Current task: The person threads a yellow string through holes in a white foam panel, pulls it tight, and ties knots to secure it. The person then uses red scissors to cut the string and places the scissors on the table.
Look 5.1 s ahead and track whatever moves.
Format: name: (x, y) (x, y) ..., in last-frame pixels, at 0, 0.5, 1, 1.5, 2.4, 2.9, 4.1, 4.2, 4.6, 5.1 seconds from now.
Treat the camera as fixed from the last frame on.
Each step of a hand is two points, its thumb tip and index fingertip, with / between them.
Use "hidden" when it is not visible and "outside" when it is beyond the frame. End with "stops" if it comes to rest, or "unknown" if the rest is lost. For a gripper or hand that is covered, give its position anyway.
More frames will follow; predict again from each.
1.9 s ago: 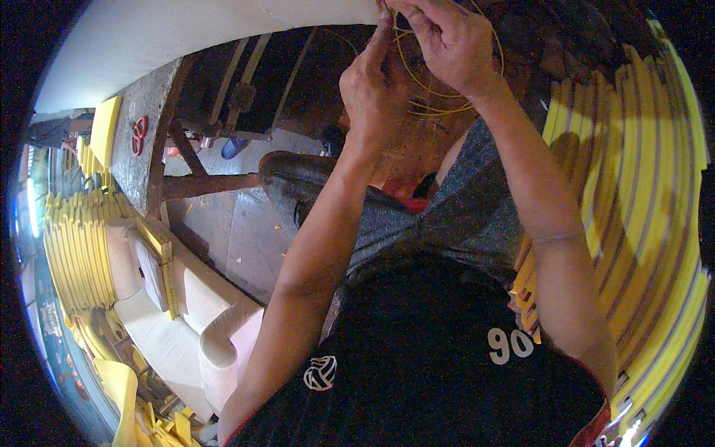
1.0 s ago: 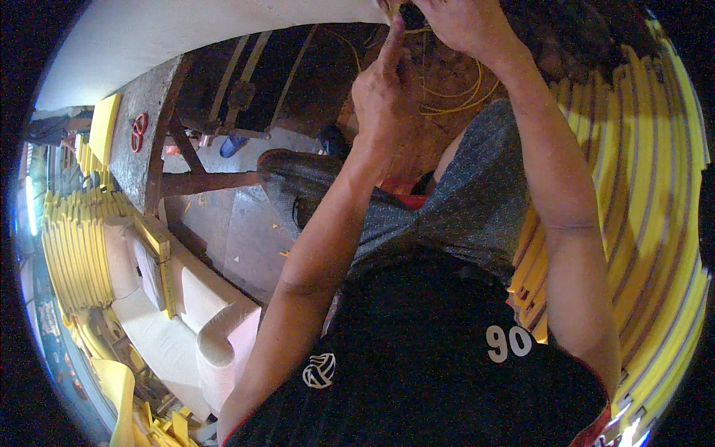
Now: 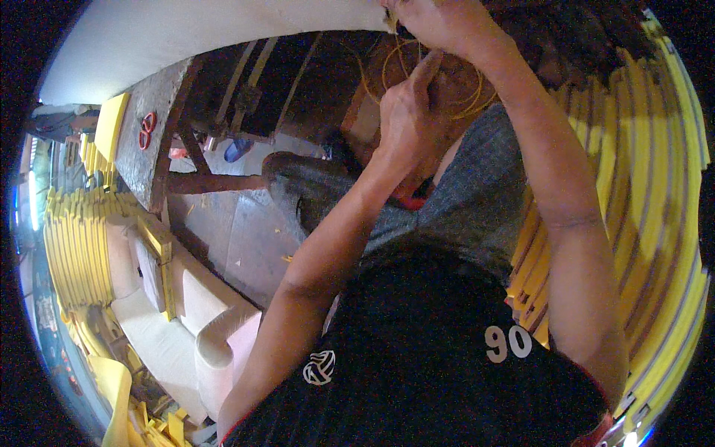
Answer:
pale yellow string: (404, 41) (409, 39) (412, 37) (397, 20) (509, 77) (501, 85) (385, 29) (365, 45) (326, 162) (389, 166)
left hand: (445, 89)/(438, 55) (399, 40)/(389, 37) (394, 25)/(376, 30) (400, 60)/(391, 63) (398, 35)/(392, 40) (393, 50)/(389, 53) (273, 266)/(272, 263) (279, 296)/(279, 297) (303, 350)/(303, 352) (260, 305)/(257, 302)
right hand: outside/(401, 1) outside (405, 1)/outside (410, 20)/(400, 16) (659, 117)/(655, 93) (601, 122)/(584, 93) (556, 80)/(527, 52) (480, 42)/(460, 22) (389, 55)/(371, 48) (422, 71)/(413, 63)

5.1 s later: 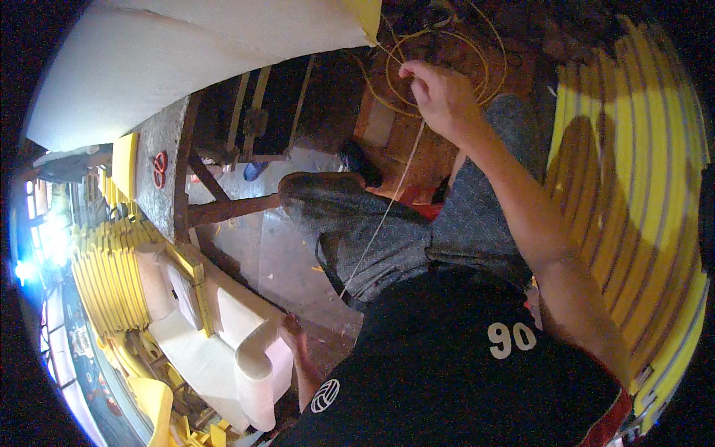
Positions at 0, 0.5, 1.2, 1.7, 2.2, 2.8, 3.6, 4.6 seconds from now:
pale yellow string: (404, 173) (402, 172) (392, 93) (371, 48) (368, 50) (368, 53) (375, 51) (370, 55)
curved metal needle: hidden hidden (411, 142) (399, 26) (408, 40) (384, 26) (391, 25) hidden
left hand: (296, 314)/(294, 311) (324, 242)/(326, 231) (400, 150)/(391, 136) (377, 55)/(381, 51) (371, 71)/(358, 40) (366, 72)/(357, 40) (374, 70)/(360, 42) (375, 73)/(358, 43)
right hand: (417, 78)/(407, 70) (414, 125)/(405, 94) (417, 147)/(417, 132) (423, 30)/(418, 18) (405, 32)/(399, 18) (401, 39)/(396, 24) (390, 26)/(383, 18) (378, 23)/(375, 19)

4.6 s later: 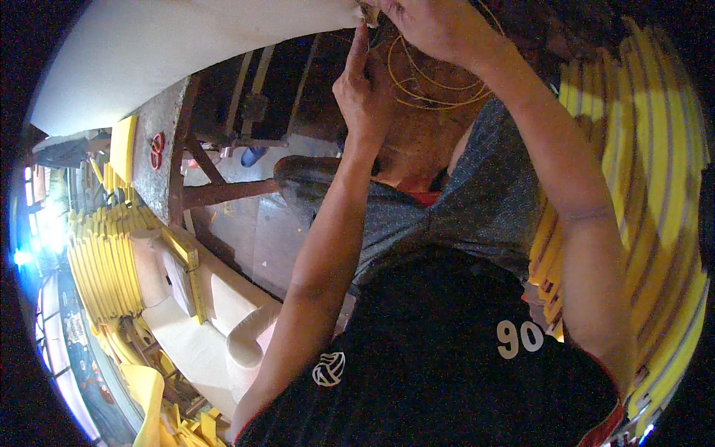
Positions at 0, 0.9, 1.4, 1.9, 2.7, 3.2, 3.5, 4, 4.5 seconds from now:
pale yellow string: (373, 34) (393, 29) (385, 19) (395, 31) (339, 102) (350, 184) (382, 173) (374, 153) (387, 149)
left hand: (377, 53)/(362, 22) (429, 88)/(420, 81) (382, 21)/(382, 35) (410, 101)/(401, 106) (309, 306)/(307, 308) (314, 363)/(315, 367) (279, 298)/(281, 301) (290, 191)/(291, 177) (381, 101)/(379, 91)
right hand: (383, 1)/outside (398, 9)/(392, 6) outside (413, 33)/(407, 23) (498, 17)/outside (379, 54)/(362, 48) (400, 56)/(391, 45) (389, 111)/(382, 71) (413, 111)/(405, 91)

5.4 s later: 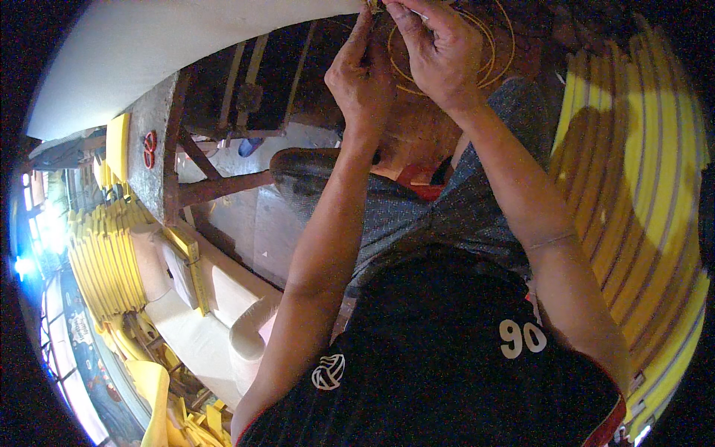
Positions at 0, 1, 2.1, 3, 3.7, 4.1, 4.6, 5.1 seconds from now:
pale yellow string: (377, 20) (375, 23) (376, 28) (399, 39) (428, 77) (393, 9) (386, 13) (392, 11)
left hand: (380, 36)/(363, 16) (387, 34)/(368, 5) (387, 41)/(367, 11) (393, 45)/(374, 3) (401, 67)/(387, 49) (370, 14)/(365, 20) (394, 44)/(384, 54) (383, 38)/(377, 34)
right hand: (401, 5)/outside (401, 16)/outside outside outside outside outside (401, 3)/outside (423, 1)/(406, 1)

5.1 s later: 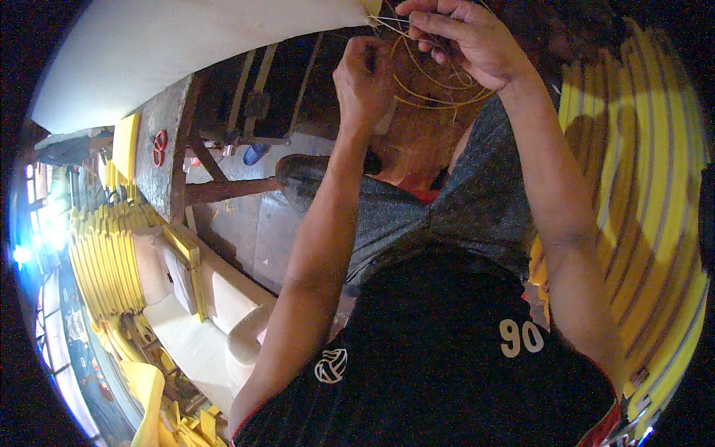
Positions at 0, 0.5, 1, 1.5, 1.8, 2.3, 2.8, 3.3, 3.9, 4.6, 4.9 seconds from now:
pale yellow string: (391, 22) (389, 29) (341, 86) (340, 167) (343, 170) (381, 157) (374, 197) (395, 137) (390, 37) (385, 48) (385, 46)
curved metal needle: hidden hidden hidden hidden hidden hidden hidden (403, 37) (410, 11) stops
left hand: (383, 48)/(378, 45) (389, 85)/(379, 88) (302, 244)/(300, 247) (333, 346)/(328, 346) (334, 345)/(330, 347) (278, 291)/(272, 285) (346, 162)/(349, 152) (365, 48)/(352, 39) (401, 48)/(382, 21) (393, 62)/(372, 32) (388, 64)/(371, 34)
right hand: (417, 12)/(402, 13) (419, 29)/(402, 28) (470, 12)/(442, 2) (406, 16)/(397, 6) (382, 51)/(366, 46) (390, 39)/(381, 32) (385, 168)/(369, 132) (423, 35)/(414, 26) (417, 5)/outside (411, 9)/(402, 1) (409, 10)/(400, 2)

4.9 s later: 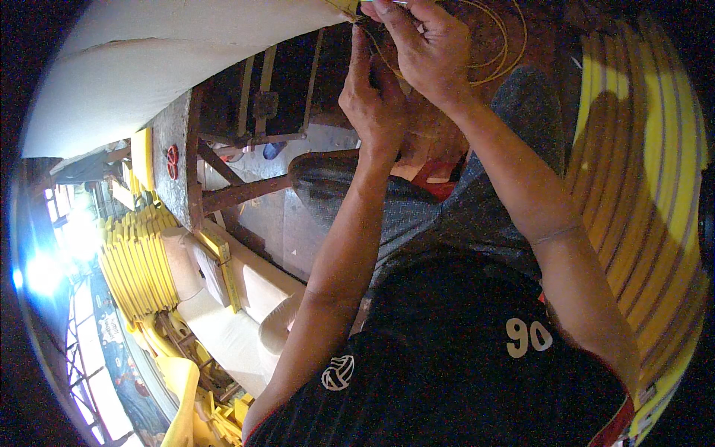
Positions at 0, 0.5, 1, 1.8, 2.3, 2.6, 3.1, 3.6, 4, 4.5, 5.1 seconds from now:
right hand: outside (380, 2)/outside outside outside outside outside outside outside outside outside outside

